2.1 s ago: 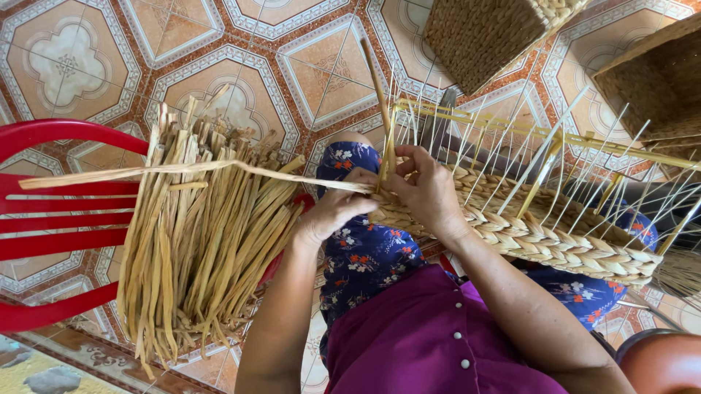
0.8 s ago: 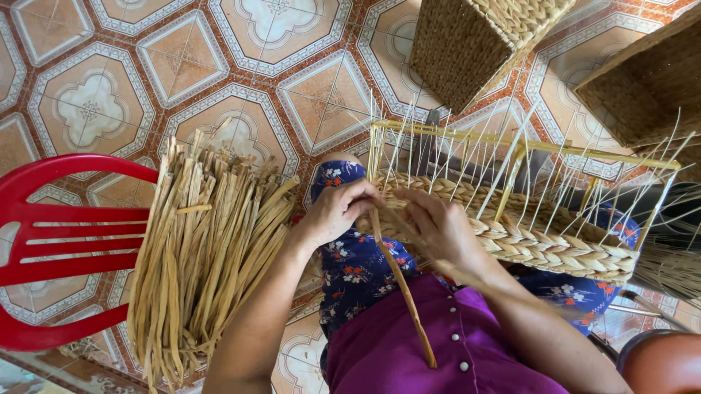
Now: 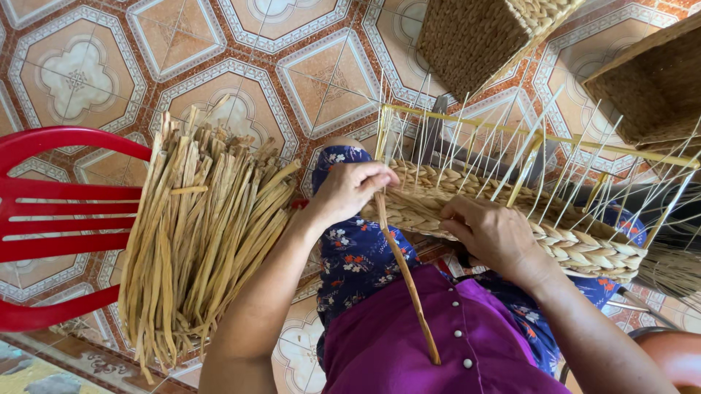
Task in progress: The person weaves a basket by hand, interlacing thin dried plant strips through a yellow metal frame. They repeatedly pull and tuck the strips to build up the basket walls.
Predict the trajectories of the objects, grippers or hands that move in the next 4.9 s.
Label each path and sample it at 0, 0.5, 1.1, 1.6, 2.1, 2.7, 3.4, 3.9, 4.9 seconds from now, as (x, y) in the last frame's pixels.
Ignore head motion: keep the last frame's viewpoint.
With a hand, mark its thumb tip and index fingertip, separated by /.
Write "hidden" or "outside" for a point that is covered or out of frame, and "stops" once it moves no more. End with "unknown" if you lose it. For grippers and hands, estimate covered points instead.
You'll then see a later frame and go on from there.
long pale dried plant strip: (429, 206) (453, 228) (455, 249) (456, 267) (520, 199) (433, 209) (543, 236) (553, 236) (556, 238)
short brown dried plant strip: (407, 279) (490, 187) (408, 196) (435, 203) (431, 206) (427, 216) (442, 241) (464, 171) (492, 216)
left hand: (386, 183)/(396, 184) (393, 201)/(397, 196) (397, 188)/(396, 191) (389, 172)/(389, 171) (410, 194)/(408, 192) (414, 196)/(417, 195) (410, 197)/(418, 179) (424, 191)/(426, 190) (442, 192)/(440, 183)
right hand: (441, 221)/(448, 209) (446, 209)/(435, 197) (413, 216)/(413, 202) (456, 220)/(467, 213) (453, 214)/(447, 203) (443, 218)/(446, 201) (467, 261)/(448, 248) (445, 204)/(441, 197) (460, 255)/(467, 243)

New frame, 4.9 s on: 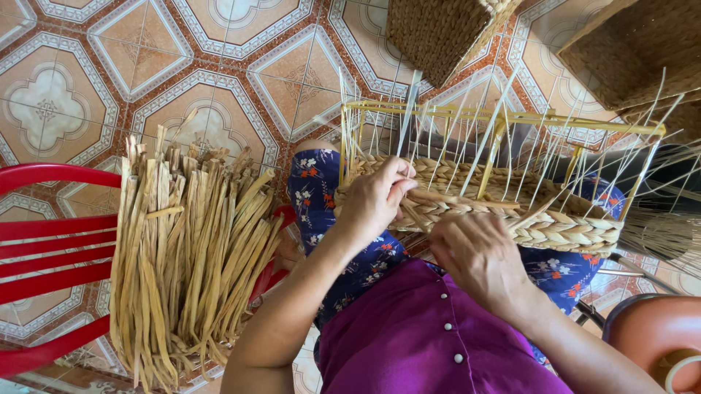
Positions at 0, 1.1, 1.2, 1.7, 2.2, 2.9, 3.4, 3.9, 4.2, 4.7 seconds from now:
long pale dried plant strip: (531, 216) (457, 201) (458, 204) (458, 209) (461, 181) (466, 206) (479, 217) (484, 227) stops
short brown dried plant strip: (466, 201) (457, 229) (458, 229) (444, 218) (456, 218) (472, 219) (498, 202) (491, 205) (501, 206) (497, 206)
left hand: (413, 183)/(411, 174) (427, 193)/(431, 191) (430, 192)/(434, 193) (417, 187)/(420, 173) (433, 196)/(434, 193) (447, 187)/(450, 189) (445, 193)/(445, 178) (452, 185)/(452, 175) (325, 181)/(323, 171) (230, 211)/(219, 212)
right hand: (437, 244)/(443, 231) (465, 210)/(473, 187) (471, 213)/(481, 196) (474, 237)/(483, 221) (465, 200)/(468, 183) (484, 213)/(494, 206) (499, 234)/(505, 222) (505, 220)/(513, 206) (525, 216)/(530, 207) (531, 218)/(532, 211)

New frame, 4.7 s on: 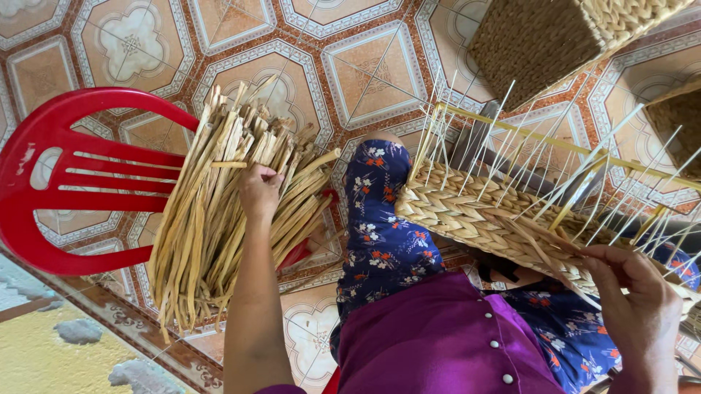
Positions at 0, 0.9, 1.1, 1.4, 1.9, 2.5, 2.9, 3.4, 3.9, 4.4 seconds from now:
partly woven basket with yellow metal frame: (548, 208) (574, 217) (561, 219) stops
long pale dried plant strip: (544, 258) (544, 258) (559, 273) (557, 273) (538, 260) (517, 245) (588, 204) (564, 235) (549, 243) hidden
short brown dried plant strip: (559, 241) (576, 243) (555, 239) (552, 238) hidden hidden hidden hidden hidden hidden
long tan dried plant strip: (259, 164) (647, 306) outside outside (676, 317) (684, 333) (684, 360) (571, 300) (539, 256) outside
left hand: (281, 176)/(271, 174) (548, 241)/(552, 226) (511, 221)/(511, 207) (515, 219)/(513, 212) (501, 231)/(499, 226) (511, 217)/(515, 208) (514, 224)/(516, 217) (520, 223)/(526, 223) (521, 211)/(525, 198) (538, 232)/(532, 224)
right hand: (594, 262)/(597, 256) outside (639, 295)/(642, 292) (611, 295)/(623, 290) (519, 227)/(530, 213) (536, 259)/(547, 254) (545, 223)/(552, 212) (587, 246)/(602, 235) (557, 270)/(584, 250) (585, 258)/(595, 254)

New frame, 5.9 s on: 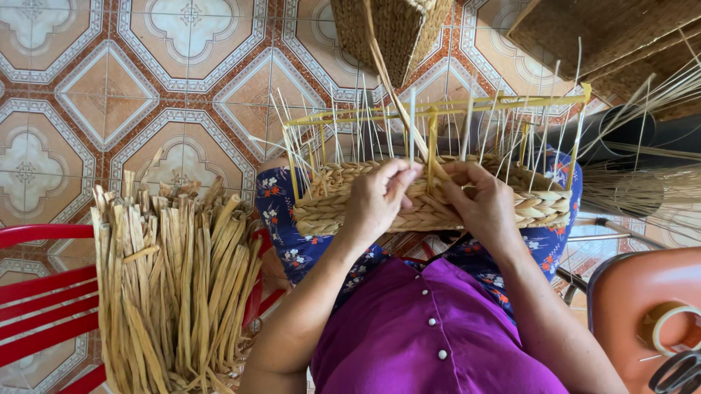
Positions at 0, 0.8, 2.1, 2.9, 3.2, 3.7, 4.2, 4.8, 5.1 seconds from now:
long tan dried plant strip: (389, 88) (467, 219) (588, 265) (479, 233) (616, 211) (590, 123) (511, 205) (504, 205) (499, 198)
left hand: (409, 174)/(414, 170) (296, 190)/(304, 176) (435, 192)/(439, 186) (454, 190)/(456, 185) (462, 199)/(460, 194) (457, 189)/(460, 187) (469, 186)/(472, 188) (454, 191)/(457, 169) (476, 198)/(479, 187)
right hand: (450, 187)/(453, 177) (508, 238)/(494, 225) (460, 182)/(460, 179) (489, 233)/(501, 213) (504, 202)/(507, 194) (506, 179)/(497, 177) (536, 214)/(538, 198) (523, 229)/(530, 208) (514, 202)/(511, 183)

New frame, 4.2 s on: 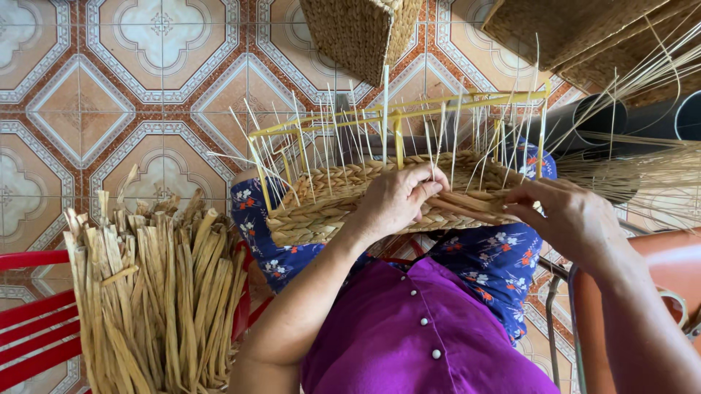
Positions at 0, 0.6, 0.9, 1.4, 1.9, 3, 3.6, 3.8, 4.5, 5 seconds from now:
partly woven basket with yellow metal frame: (402, 172) (403, 173) (402, 172) (400, 174) (408, 176) (414, 191) (401, 182) stops
long tan dried plant strip: (482, 204) (475, 204) (470, 197) (475, 220) (490, 250) (490, 250) (490, 250) (490, 253) (486, 257) (459, 232)
long cream dried plant strip: hidden hidden hidden hidden hidden (170, 203) (547, 259) (604, 258) (610, 218) (611, 207)
left hand: (441, 187)/(445, 188) (426, 193)/(428, 170) (450, 197)/(452, 186) (452, 183)/(454, 182) (352, 177)/(359, 164) (181, 232)/(177, 226) (455, 231)/(453, 219) (443, 211)/(440, 196) (438, 219)/(436, 214) (443, 205)/(438, 200)
right hand: (509, 210)/(510, 194) (498, 225)/(503, 204) (486, 199)/(482, 181) (470, 200)/(480, 182) (524, 186)/(520, 176) (539, 203)/(542, 188) (610, 265)/(611, 241) (580, 263)/(580, 242) (464, 211)/(467, 200) (465, 215)/(472, 205)

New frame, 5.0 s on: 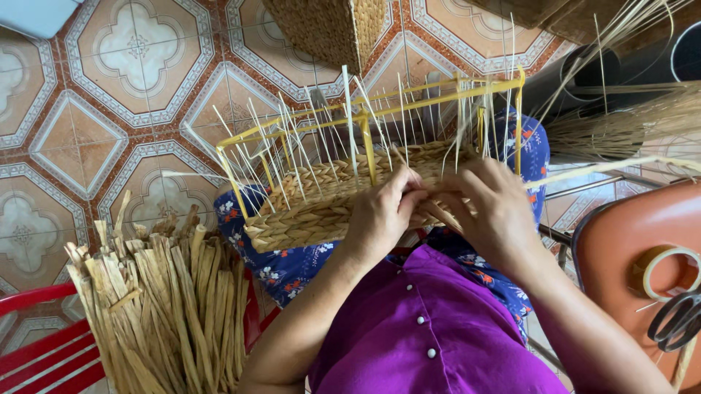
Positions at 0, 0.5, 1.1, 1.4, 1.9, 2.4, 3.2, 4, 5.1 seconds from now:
long tan dried plant strip: (444, 216) (531, 144) (566, 193) (497, 185) (548, 165) (577, 190) (511, 251) (489, 193) (495, 206)
long cream dried plant strip: (597, 169) (613, 168) (613, 218) (661, 189) (621, 195) (581, 140) (590, 166) (618, 139) (531, 181)
left hand: (424, 190)/(418, 185) (441, 191)/(434, 189) (435, 182)/(437, 185) (443, 187)/(446, 182) (431, 187)/(433, 167) (444, 186)/(444, 180) (459, 192)/(462, 189) (466, 190)/(460, 187) (448, 164)/(447, 159)
right hand: (445, 198)/(452, 186) (482, 207)/(479, 194) (487, 210)/(472, 202) (511, 190)/(516, 171) (466, 213)/(476, 189) (484, 204)/(466, 185) (491, 211)/(492, 179) (518, 200)/(514, 189) (535, 188)/(543, 171)

